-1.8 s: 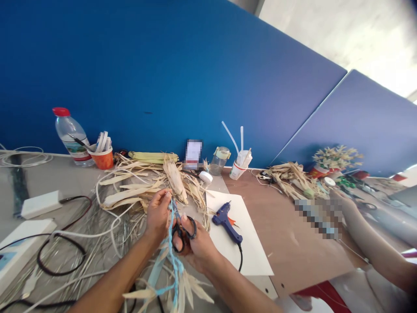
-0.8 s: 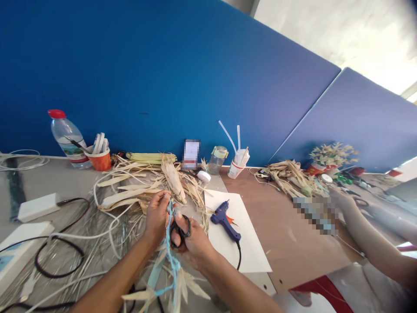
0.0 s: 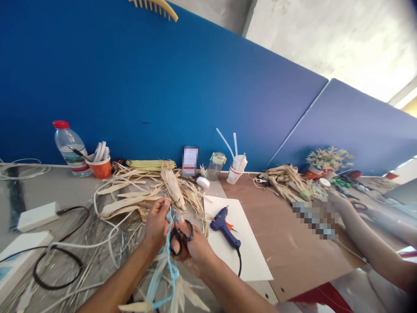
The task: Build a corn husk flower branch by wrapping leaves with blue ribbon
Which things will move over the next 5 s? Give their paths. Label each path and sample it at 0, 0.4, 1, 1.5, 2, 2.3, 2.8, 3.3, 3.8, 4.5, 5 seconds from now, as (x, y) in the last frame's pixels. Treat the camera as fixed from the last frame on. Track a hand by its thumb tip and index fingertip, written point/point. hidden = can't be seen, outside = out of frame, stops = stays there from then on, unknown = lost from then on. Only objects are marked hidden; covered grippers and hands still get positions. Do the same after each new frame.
corn husk flower branch with blue-wrapped stem: (170, 264) (159, 258) (157, 260) (154, 256) (152, 253) (155, 253) (150, 258) (154, 260) (159, 256) (188, 241) (199, 216)
black-handled scissors: (179, 233) (187, 227) (193, 219) (188, 228) stops
long light blue ribbon: (155, 280) (155, 279) (159, 269) (156, 273) (156, 270) (158, 268) (154, 275) (157, 274) (154, 274) (161, 262) (181, 265)
left hand: (173, 200)/(169, 201) (164, 198)/(160, 199) (159, 195)/(158, 193) (153, 193)/(151, 189) (146, 194)/(146, 190) (150, 196)/(150, 191) (157, 194)/(155, 193) (161, 196)/(160, 194) (160, 196)/(159, 193) (166, 206)/(163, 197) (169, 204)/(168, 199)
right hand: (182, 215)/(174, 238) (193, 211)/(182, 224) (191, 223)/(194, 211) (195, 217)/(191, 214) (167, 244)/(155, 227) (173, 231)/(164, 226) (163, 229)/(164, 232) (171, 217)/(167, 222) (173, 217)/(170, 222) (197, 194)/(193, 202) (204, 174)/(198, 157)

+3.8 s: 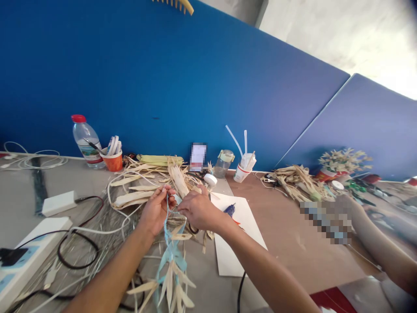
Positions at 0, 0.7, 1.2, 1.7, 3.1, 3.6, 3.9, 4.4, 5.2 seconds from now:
corn husk flower branch with blue-wrapped stem: (169, 247) (197, 234) (208, 212) (165, 151) (187, 171) (188, 174) (191, 182) (183, 179) (174, 185)
long light blue ribbon: (164, 263) (172, 251) (190, 255) (147, 165) (162, 231) (156, 222) (155, 219) (161, 211) (162, 201)
left hand: (169, 190)/(169, 187) (176, 200)/(174, 191) (178, 198)/(178, 194) (173, 188)/(170, 188) (192, 207)/(193, 211) (195, 207)/(193, 213) (192, 207)/(196, 213) (191, 206)/(189, 210) (190, 210)/(186, 212)
right hand: (182, 211)/(179, 216) (207, 189)/(202, 197) (214, 170)/(209, 153) (197, 204)/(191, 210) (198, 197)/(196, 202) (195, 199)/(194, 201) (193, 199)/(194, 205) (191, 200)/(191, 203) (191, 202)/(189, 205)

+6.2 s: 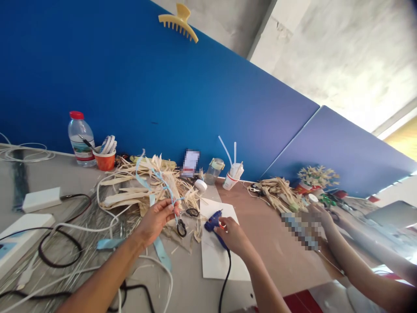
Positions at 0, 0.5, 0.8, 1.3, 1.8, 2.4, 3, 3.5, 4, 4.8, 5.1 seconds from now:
corn husk flower branch with blue-wrapped stem: (163, 182) (174, 182) (177, 181) (177, 179) (183, 182) stops
blue hot glue gun: (214, 224) (214, 223) (216, 220) (218, 207) (207, 205) (200, 207) stops
left hand: (176, 205)/(178, 205) (180, 209)/(180, 205) (181, 210)/(182, 202) (178, 205)/(177, 197) (173, 202)/(173, 205) stops
right hand: (217, 226)/(216, 220) (217, 230)/(218, 216) (221, 227)/(224, 210) (226, 208)/(213, 206) (204, 210)/(198, 218) (196, 215)/(196, 215) (196, 215)/(196, 217) (196, 216)/(196, 220) (196, 216)/(194, 214) stops

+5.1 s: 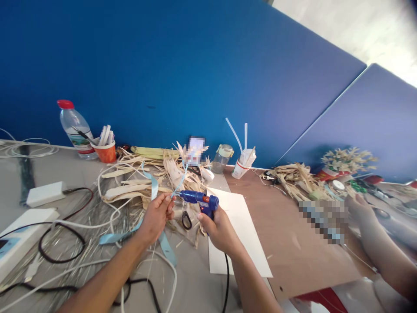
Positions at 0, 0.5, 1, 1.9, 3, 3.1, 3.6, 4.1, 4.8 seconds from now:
corn husk flower branch with blue-wrapped stem: (185, 171) (184, 171) (181, 170) (177, 168) (182, 172) (183, 172) (184, 173) (183, 173) (194, 178)
blue hot glue gun: (205, 202) (201, 206) (194, 211) (198, 223) (225, 214) stops
left hand: (174, 195)/(175, 199) (175, 194)/(175, 199) (172, 193)/(174, 198) (170, 192)/(171, 196) (174, 197)/(174, 199) (174, 198)/(175, 199) (177, 197)/(176, 204) (179, 198)/(177, 206) (183, 202)/(182, 206)
right hand: (199, 213)/(198, 208) (196, 219)/(197, 199) (190, 224)/(195, 198) (203, 231)/(200, 205) (184, 204)/(180, 195) (183, 201)/(179, 194) (183, 205)/(180, 195) (183, 207)/(179, 203) (188, 199)/(189, 204)

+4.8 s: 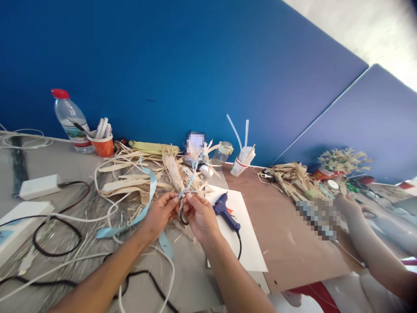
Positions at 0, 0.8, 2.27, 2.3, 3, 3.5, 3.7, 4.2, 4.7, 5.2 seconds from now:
left hand: (182, 198)/(181, 201) (183, 200)/(181, 204) (180, 200)/(188, 203) (181, 201)/(188, 204) (185, 206)/(185, 208) (183, 201)/(188, 205) (181, 199)/(185, 203) (188, 205)/(187, 198) (190, 207)/(185, 208) (184, 200)/(179, 207)

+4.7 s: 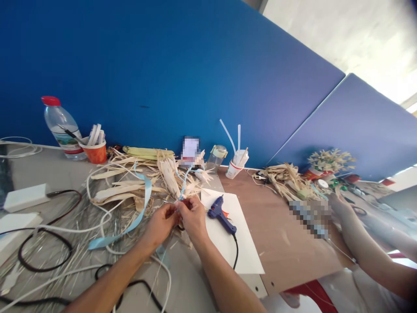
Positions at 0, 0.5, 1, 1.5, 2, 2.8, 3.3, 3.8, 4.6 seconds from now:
left hand: (186, 212)/(181, 214) (180, 206)/(175, 213) (180, 206)/(176, 214) (178, 206)/(175, 215) stops

